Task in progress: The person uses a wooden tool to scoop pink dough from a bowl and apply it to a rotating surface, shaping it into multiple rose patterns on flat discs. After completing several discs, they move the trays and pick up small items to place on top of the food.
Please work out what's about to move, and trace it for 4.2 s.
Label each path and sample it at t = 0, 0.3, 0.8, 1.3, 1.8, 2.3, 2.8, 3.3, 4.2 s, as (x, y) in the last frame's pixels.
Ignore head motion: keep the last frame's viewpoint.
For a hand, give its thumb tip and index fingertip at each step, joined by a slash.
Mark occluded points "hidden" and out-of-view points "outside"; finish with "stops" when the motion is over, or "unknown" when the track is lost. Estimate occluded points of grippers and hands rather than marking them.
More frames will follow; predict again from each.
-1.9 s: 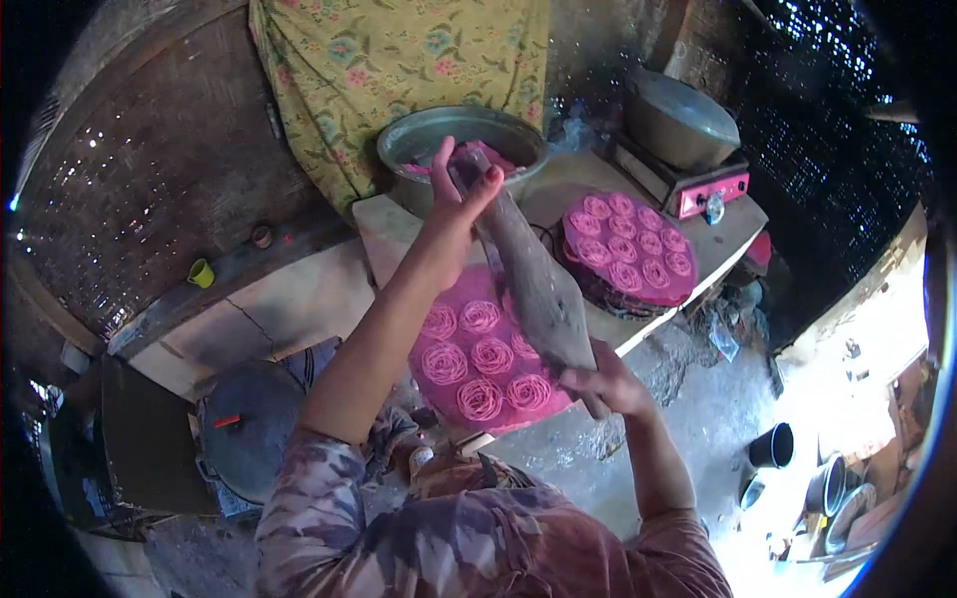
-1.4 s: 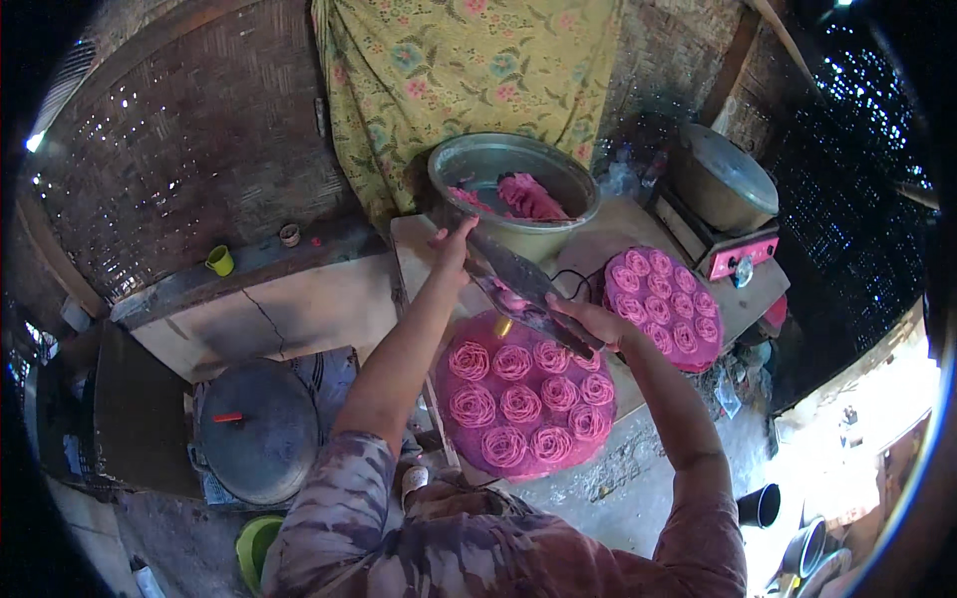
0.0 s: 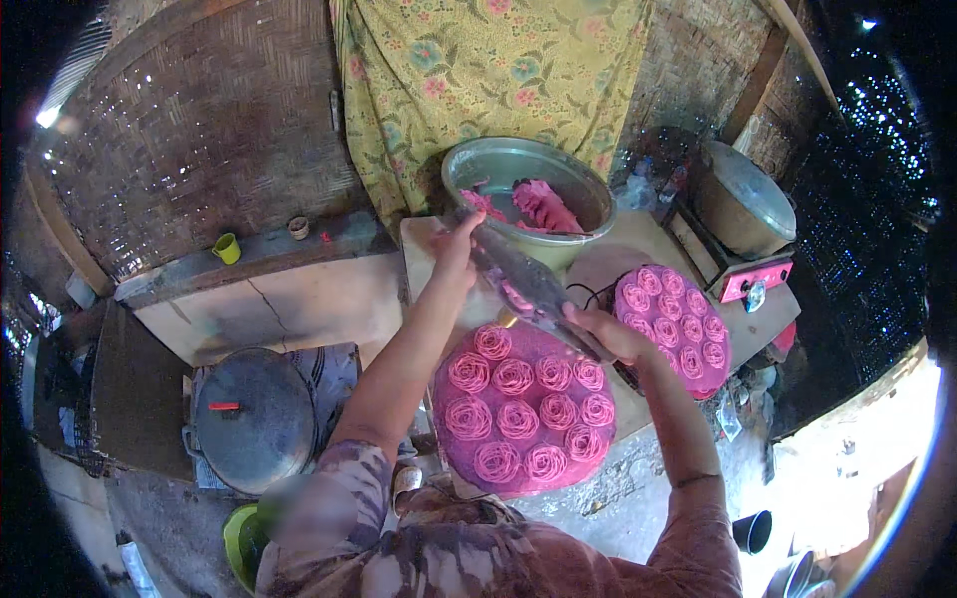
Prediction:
wooden dough press with brass nozzle: (526, 287) (552, 296) (550, 289) (559, 307) (591, 308) (595, 302) (591, 310) (548, 271) (449, 261)
left hand: (481, 213)/(468, 225) (505, 235)/(499, 243) (504, 223)/(498, 225) (519, 249)/(511, 243) (546, 252)/(542, 246) (550, 244)/(547, 239) (550, 258)/(545, 248) (462, 181)/(458, 161) (388, 282)/(389, 276)
right hand: (569, 305)/(566, 344) (590, 315)/(600, 348) (591, 313)/(600, 348) (593, 335)/(604, 356) (628, 328)/(636, 356) (632, 327)/(636, 348) (629, 333)/(637, 356) (591, 345)/(603, 303) (452, 298)/(456, 277)

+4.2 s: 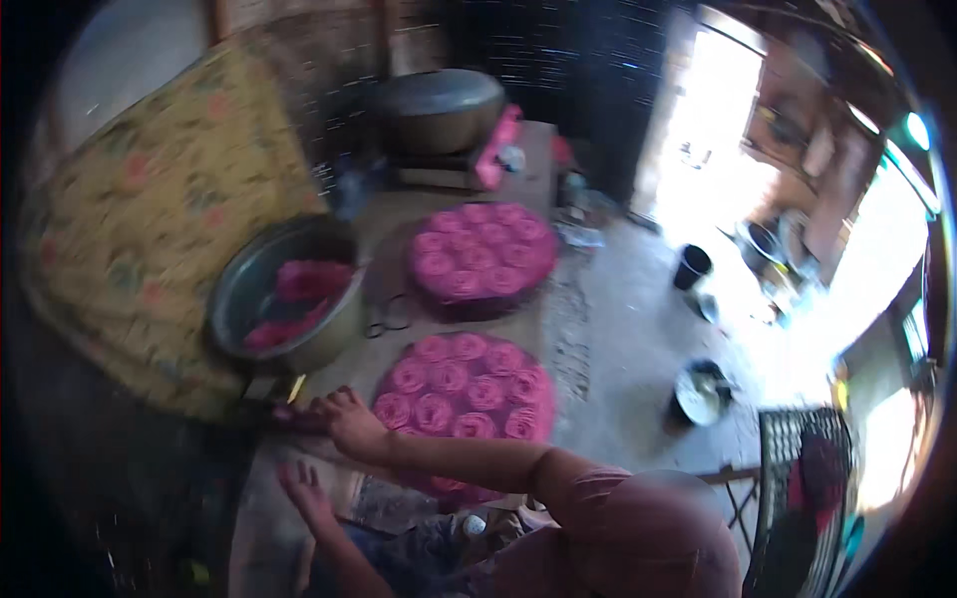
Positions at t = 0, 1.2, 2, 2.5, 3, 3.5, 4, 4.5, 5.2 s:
round black lattice tray: hidden (822, 453) (896, 453) (770, 565) (769, 552) stops
round pink mesh liner: hidden (800, 490) (870, 491) (756, 596) (780, 591) stops
small red cup: hidden hidden hidden (858, 453) (858, 453) (821, 419) (751, 365) (631, 290) (526, 274)
small orange cup: hidden hidden hidden (833, 470) (829, 475) (804, 439) (750, 378) (639, 280) (520, 260)
small green cup: hidden hidden hidden hidden hidden hidden hidden (637, 286) (522, 260)
left hand: (286, 468)/(279, 462) (604, 479)/(596, 471) (555, 514)/(545, 507) (505, 531)/(496, 524) (537, 529)/(528, 526) (464, 584)/(457, 583) (373, 531)/(357, 509) outside (420, 586)/(408, 592)
right hand: (330, 431)/(313, 416) (833, 502)/(830, 509) unknown

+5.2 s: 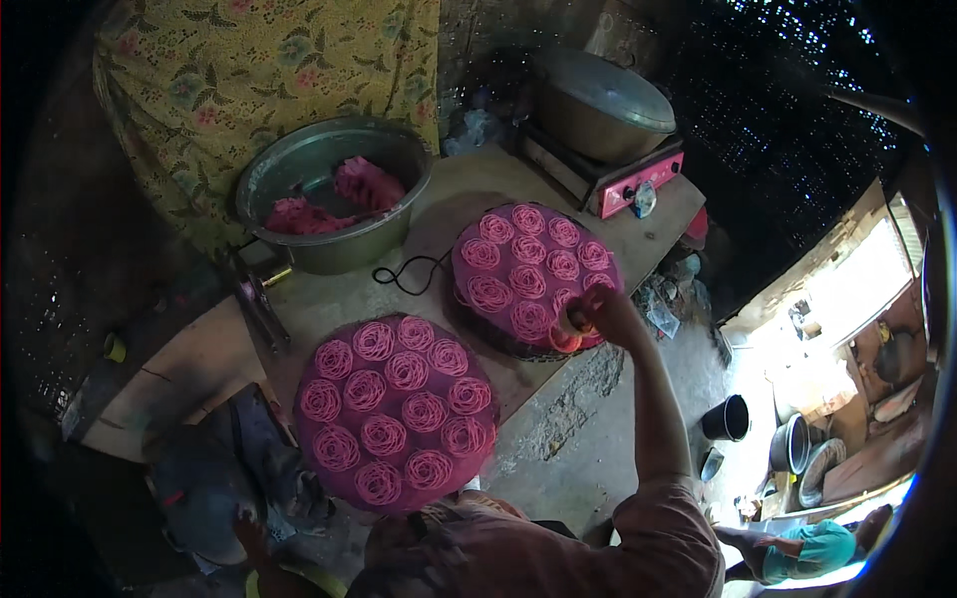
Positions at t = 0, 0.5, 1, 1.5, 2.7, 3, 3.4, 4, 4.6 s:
small orange cup: (576, 317) (474, 219) (473, 221) (476, 220) (623, 272) (623, 272) (623, 272) (623, 272) hidden
small green cup: (568, 324) (474, 229) (474, 229) (477, 230) (480, 226) (480, 226) (480, 226) (480, 226) hidden
left hand: (264, 495)/(254, 490) (372, 580)/(363, 579) (372, 584)/(365, 584) (368, 578)/(364, 579) (328, 556)/(323, 559) (265, 499)/(258, 487) (257, 416)/(258, 392) (390, 414)/(405, 395) (453, 514)/(468, 493)
right hand: (581, 305)/(585, 304) (478, 213)/(487, 211) (479, 214)/(487, 210) (479, 213)/(490, 208) (639, 260)/(644, 257) (593, 351)/(586, 349) (583, 479)/(579, 471) outside outside

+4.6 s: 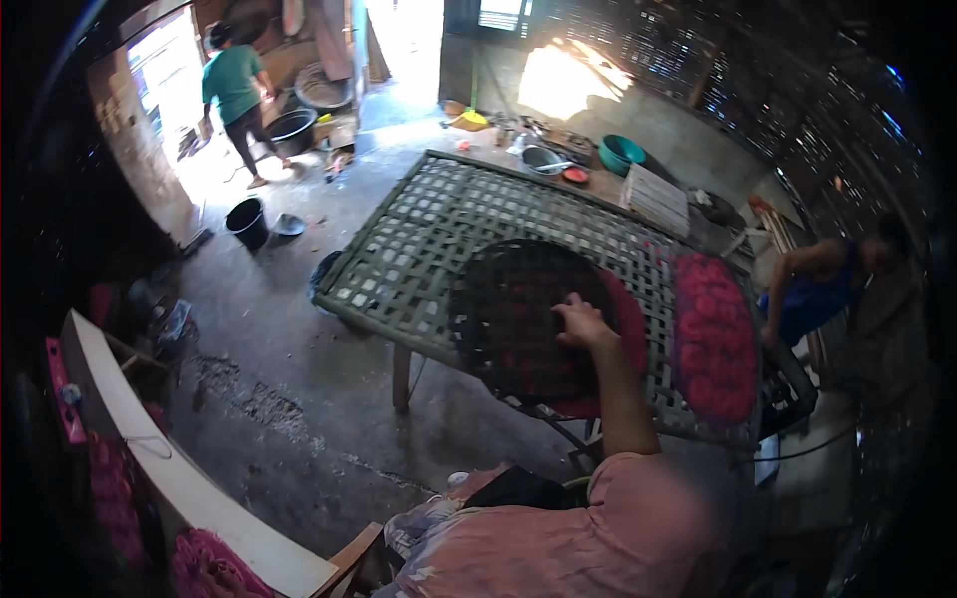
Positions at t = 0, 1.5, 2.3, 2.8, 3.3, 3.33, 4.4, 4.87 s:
round black lattice tray: (534, 321) (112, 503) stops
large metal pot with red-handled lid: outside outside outside outside outside outside (477, 579) (449, 517)
left hand: (225, 569)/(210, 559) outside outside outside outside outside (587, 548)/(590, 542) (527, 495)/(522, 491)
right hand: (564, 338)/(558, 313) (114, 500)/(105, 486) (118, 493)/(106, 487) outside outside outside outside/(372, 597) (371, 542)/(369, 538)

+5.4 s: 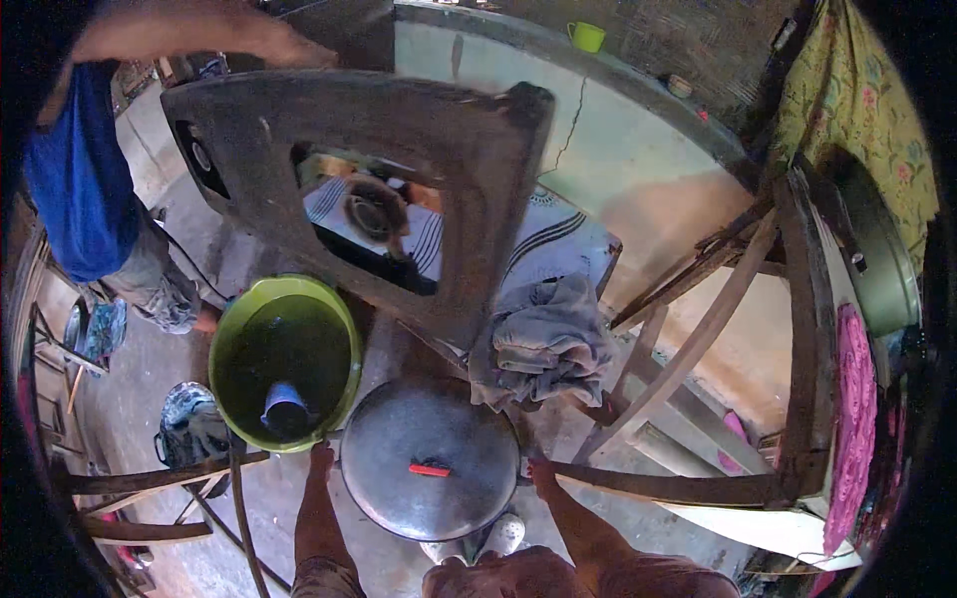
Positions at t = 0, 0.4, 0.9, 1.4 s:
large metal pot with red-handled lid: (429, 457) (444, 442) (431, 453) (431, 453)
crumpled grey cloth: (541, 344) (541, 344) (537, 362) (526, 377)
left hand: (336, 445)/(335, 442) (351, 431)/(351, 422) (370, 532)/(351, 522) (386, 586)/(377, 573)
right hand: (540, 453)/(530, 453) (536, 440)/(538, 432) (542, 351)/(566, 330) (538, 381)/(542, 376)

